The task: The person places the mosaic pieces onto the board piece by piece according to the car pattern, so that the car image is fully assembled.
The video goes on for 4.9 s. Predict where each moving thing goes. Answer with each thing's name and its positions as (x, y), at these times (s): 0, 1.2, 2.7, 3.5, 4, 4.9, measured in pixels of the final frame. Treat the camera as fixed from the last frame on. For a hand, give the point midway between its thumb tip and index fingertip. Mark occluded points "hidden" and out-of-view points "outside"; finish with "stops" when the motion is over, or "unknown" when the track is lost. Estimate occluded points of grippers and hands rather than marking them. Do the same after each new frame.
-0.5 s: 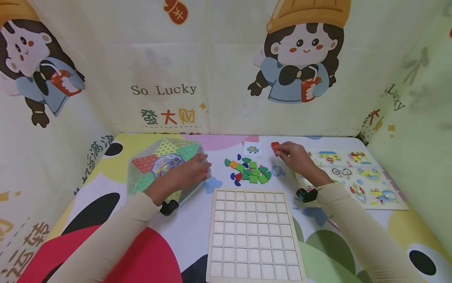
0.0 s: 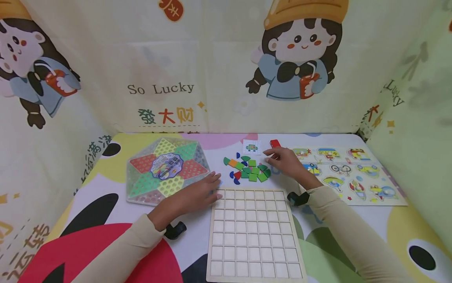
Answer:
dark green quarter-circle piece: (263, 167) (262, 168) (262, 171) (247, 196) (242, 208) (241, 215)
left hand: (220, 190) (220, 222) unknown
right hand: (266, 158) (261, 168) (259, 170) (247, 196) (242, 209) (239, 217)

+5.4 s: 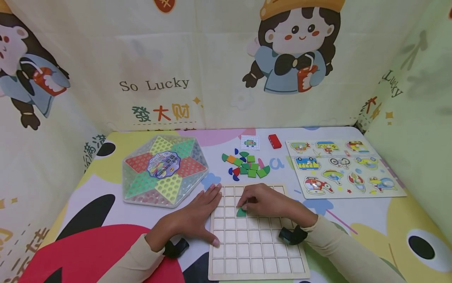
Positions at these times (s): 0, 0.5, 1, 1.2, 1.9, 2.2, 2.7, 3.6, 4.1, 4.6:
right hand: (240, 211) (249, 197) (257, 181) (260, 177) (261, 170) (259, 171) (260, 172) (260, 175) (261, 174) (258, 180)

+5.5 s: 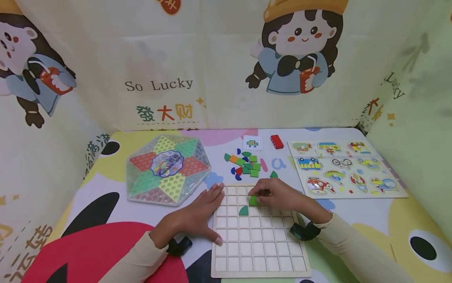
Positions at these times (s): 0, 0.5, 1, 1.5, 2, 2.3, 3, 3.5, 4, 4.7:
light green square piece: (254, 201) (253, 208) stops
right hand: (252, 200) (252, 207) (252, 210) (252, 206) (260, 194) (265, 186) (274, 173) (274, 173) (273, 175) (274, 178)

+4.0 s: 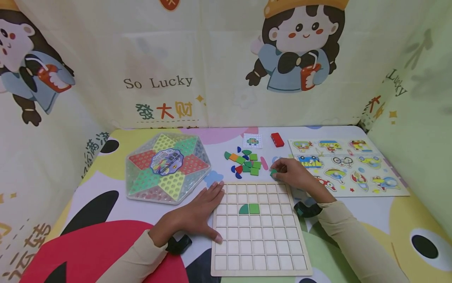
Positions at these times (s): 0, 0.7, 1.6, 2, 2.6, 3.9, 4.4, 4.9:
dark green quarter-circle piece: (273, 173) (274, 177) (271, 185) (267, 194) (263, 200) (264, 209) stops
right hand: (273, 174) (274, 176) (270, 185) (266, 193) (262, 199) (261, 210) (262, 209) (262, 198)

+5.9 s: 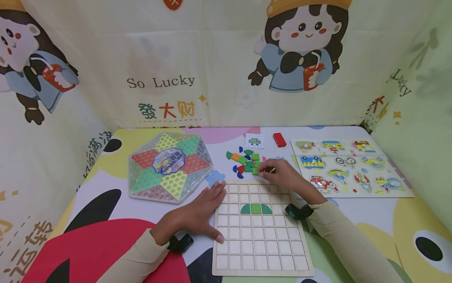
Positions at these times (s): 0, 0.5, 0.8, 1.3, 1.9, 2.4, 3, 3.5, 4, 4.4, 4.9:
dark green quarter-circle piece: (249, 153) (249, 153) (249, 153) (249, 153) (248, 153) (248, 153) (249, 152) (248, 159) (247, 170) (245, 182) (243, 192)
right hand: (259, 174) (255, 160) (253, 150) (249, 149) (246, 152) (245, 155) (248, 151) (249, 158) (248, 170) (246, 182) (243, 192)

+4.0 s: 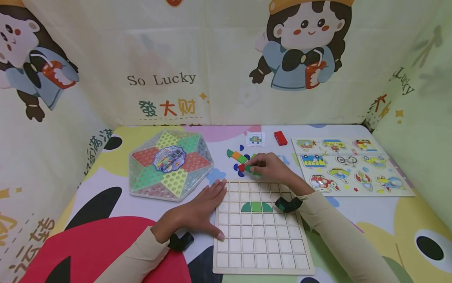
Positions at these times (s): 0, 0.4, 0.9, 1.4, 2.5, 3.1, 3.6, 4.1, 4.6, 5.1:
dark green quarter-circle piece: (248, 169) (246, 180) (244, 190) (239, 204) (236, 219) stops
right hand: (248, 169) (247, 181) (244, 191) (238, 206) (235, 220) (233, 219) (232, 213) (238, 189) (246, 172) (260, 161)

